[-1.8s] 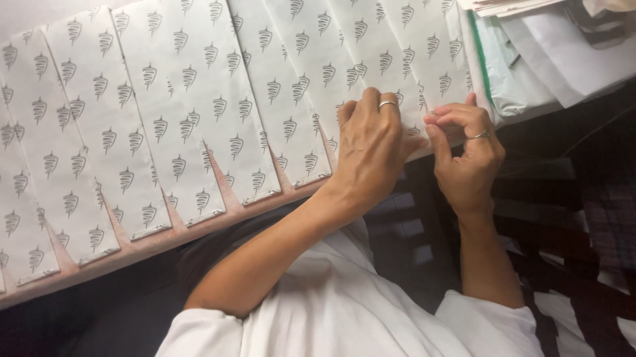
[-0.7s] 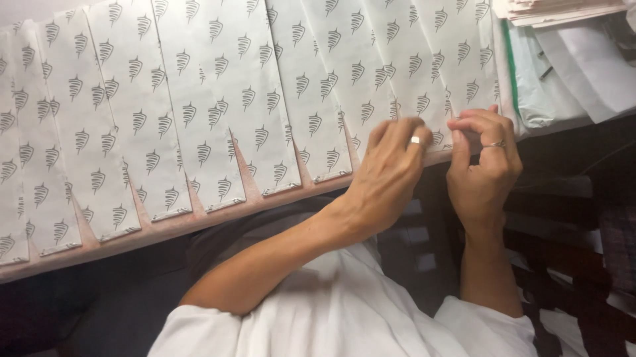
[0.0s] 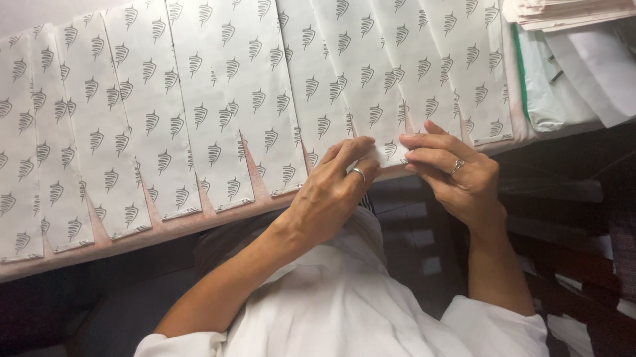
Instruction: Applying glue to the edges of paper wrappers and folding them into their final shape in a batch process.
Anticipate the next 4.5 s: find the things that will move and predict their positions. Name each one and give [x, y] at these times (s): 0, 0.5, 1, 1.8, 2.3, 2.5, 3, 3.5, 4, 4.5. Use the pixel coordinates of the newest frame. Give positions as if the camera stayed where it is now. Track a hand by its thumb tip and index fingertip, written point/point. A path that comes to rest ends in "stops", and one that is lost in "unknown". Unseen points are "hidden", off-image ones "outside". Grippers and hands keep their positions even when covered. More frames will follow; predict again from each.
left hand: [364, 166]/[372, 165] [362, 168]/[361, 185] [367, 163]/[366, 167] [366, 167]/[370, 153] [384, 163]/[375, 142] [374, 172]/[374, 151] [319, 185]/[320, 177] [317, 183]/[321, 183] [318, 185]/[320, 189] [322, 182]/[319, 182]
right hand: [406, 161]/[406, 158] [409, 162]/[408, 161] [400, 155]/[413, 155] [401, 147]/[409, 141] [399, 143]/[404, 138] [400, 142]/[404, 137] [348, 182]/[345, 166] [350, 177]/[346, 171] [351, 175]/[352, 175] [336, 174]/[351, 164]

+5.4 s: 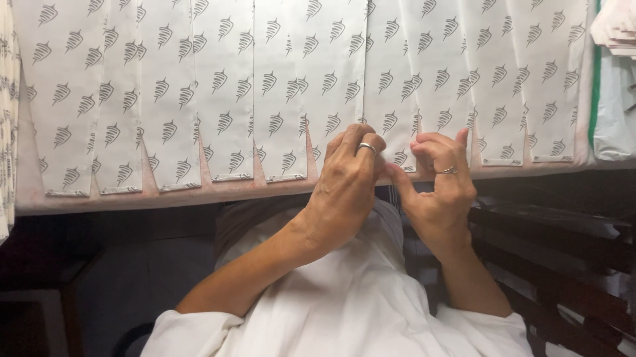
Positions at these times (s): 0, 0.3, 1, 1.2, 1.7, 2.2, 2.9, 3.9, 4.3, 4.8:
left hand: [377, 170]/[377, 158] [368, 176]/[378, 165] [316, 179]/[318, 179] [317, 177]/[314, 183] [322, 169]/[316, 173] [309, 169]/[317, 166] [315, 169]/[316, 158] [312, 169]/[317, 158] [308, 170]/[316, 160] [258, 183]/[261, 173]
right hand: [395, 159]/[413, 148] [411, 155]/[411, 148] [352, 180]/[348, 174] [355, 175]/[350, 172] [346, 169]/[355, 171] [349, 163]/[351, 160] [337, 157]/[349, 142] [358, 162]/[348, 152] [376, 197]/[357, 194] [303, 183]/[290, 173]

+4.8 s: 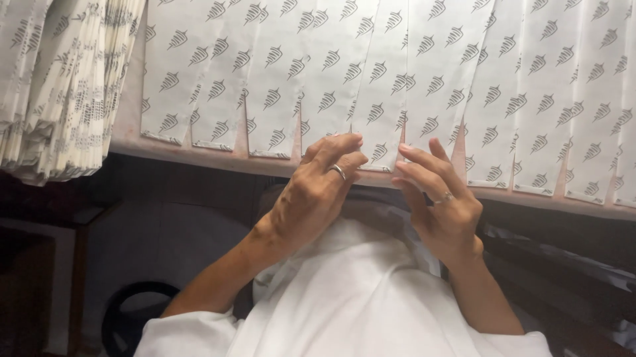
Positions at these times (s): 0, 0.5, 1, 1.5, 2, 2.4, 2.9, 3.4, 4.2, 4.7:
left hand: [355, 168]/[366, 159] [356, 166]/[364, 166] [359, 167]/[358, 167] [360, 161]/[355, 165] [353, 158]/[356, 152] [353, 158]/[357, 149] [345, 161]/[352, 156] [307, 157]/[309, 148] [301, 153]/[301, 159] [306, 148]/[299, 149]
right hand: [398, 177]/[397, 165] [392, 168]/[388, 163] [394, 169]/[387, 167] [385, 159]/[393, 164] [392, 159]/[391, 151] [395, 160]/[390, 153] [396, 156]/[386, 143] [337, 160]/[331, 153] [340, 155]/[336, 157] [327, 148]/[338, 148]

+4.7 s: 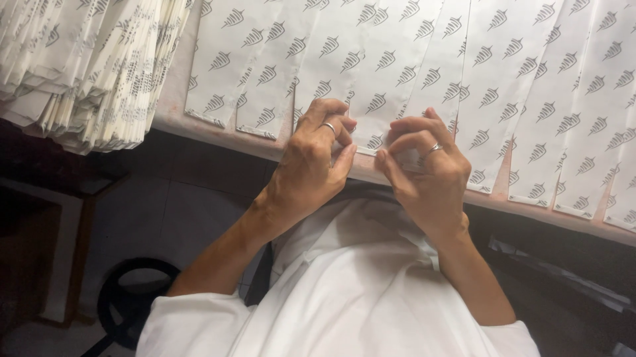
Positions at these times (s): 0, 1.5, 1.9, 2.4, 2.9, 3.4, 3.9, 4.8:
left hand: [354, 145]/[348, 146] [294, 146]/[293, 127] [292, 144]/[296, 141] [294, 143]/[296, 144] [300, 136]/[291, 141] [297, 137]/[285, 129] [301, 129]/[291, 119] [235, 131]/[237, 121]
right hand: [377, 148]/[389, 149] [331, 157]/[325, 146] [325, 151]/[324, 142] [333, 145]/[326, 145] [327, 143]/[329, 149] [328, 137]/[323, 131] [329, 138]/[327, 132] [268, 134]/[265, 129]

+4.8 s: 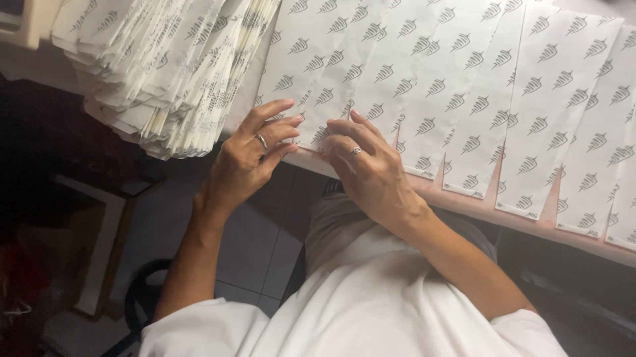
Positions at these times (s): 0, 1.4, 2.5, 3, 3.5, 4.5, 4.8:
left hand: [297, 147]/[301, 139] [300, 133]/[290, 124] [250, 129]/[253, 104] [252, 134]/[254, 116] [252, 126]/[254, 124] [255, 120]/[243, 117] [248, 122]/[240, 109]
right hand: [326, 151]/[325, 146] [327, 139]/[326, 132] [276, 140]/[273, 131] [277, 144]/[277, 142] [284, 131]/[284, 142] [285, 126]/[287, 135] [278, 128]/[285, 127]

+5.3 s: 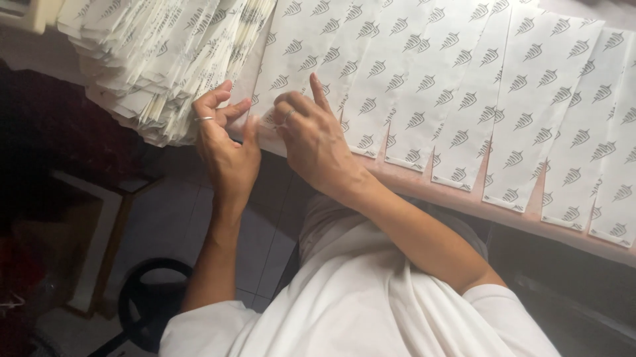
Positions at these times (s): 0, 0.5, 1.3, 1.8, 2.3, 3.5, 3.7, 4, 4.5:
batch of white patterned paper wrappers: [490, 114] [490, 114] [490, 114] [490, 114] [497, 99] [506, 90] [502, 87] [493, 86] [482, 78]
left hand: [257, 116]/[227, 94] [248, 114]/[226, 100] [253, 117]/[256, 106] [306, 81]/[282, 92] [352, 71]/[306, 18] [510, 103]/[464, 46] [499, 88]/[452, 37] [501, 82]/[448, 34] [509, 76]/[449, 29]
right hand: [280, 126]/[275, 123] [283, 158]/[265, 140] [392, 191]/[373, 178] outside outside [539, 127]/[633, 95] [550, 122]/[624, 87] [534, 112]/[560, 87] [517, 91]/[580, 56]

